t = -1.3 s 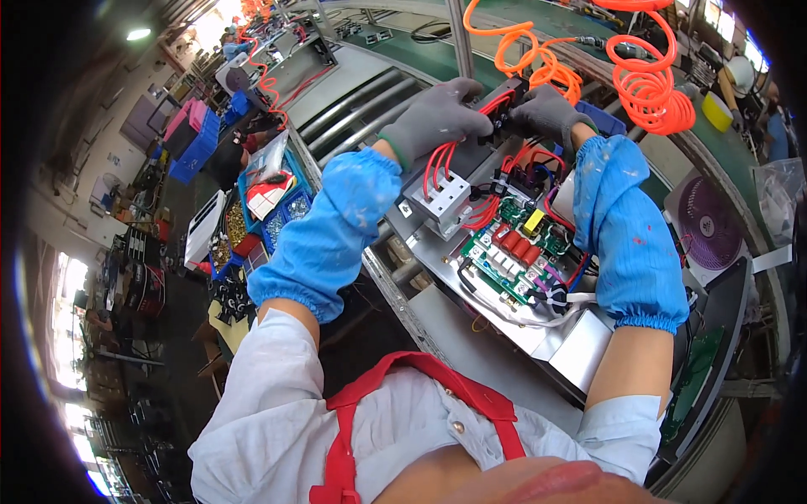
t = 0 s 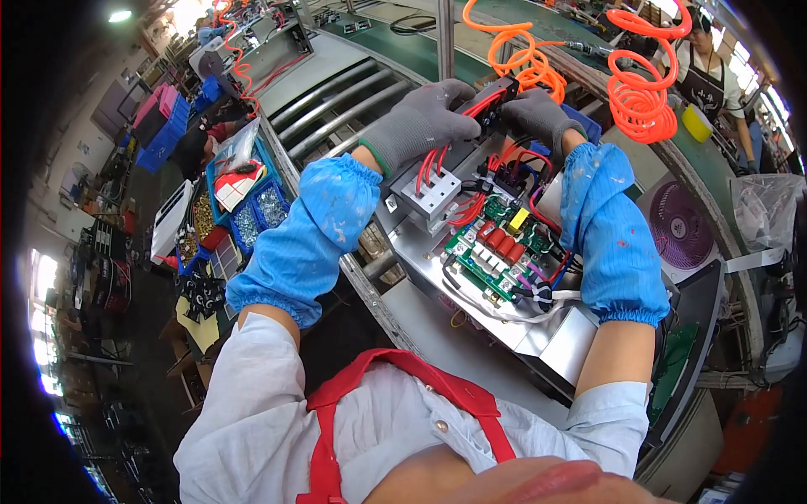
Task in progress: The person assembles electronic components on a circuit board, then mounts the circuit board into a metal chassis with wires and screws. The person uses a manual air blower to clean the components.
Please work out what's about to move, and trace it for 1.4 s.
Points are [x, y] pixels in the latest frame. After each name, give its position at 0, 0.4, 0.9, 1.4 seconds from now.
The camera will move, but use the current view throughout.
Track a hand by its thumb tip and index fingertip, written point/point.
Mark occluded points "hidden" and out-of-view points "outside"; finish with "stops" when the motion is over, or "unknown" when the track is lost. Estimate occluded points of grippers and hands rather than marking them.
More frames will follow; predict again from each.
gray metal panel with terminal block and red wires: [456, 149] [456, 148] [461, 151] [451, 132]
left hand: [474, 132]/[469, 102] [474, 131]/[469, 101] [473, 138]/[471, 104] [454, 199]/[456, 135]
right hand: [501, 115]/[504, 118] [510, 111]/[512, 115] [506, 130]/[501, 128] [574, 70]/[575, 69]

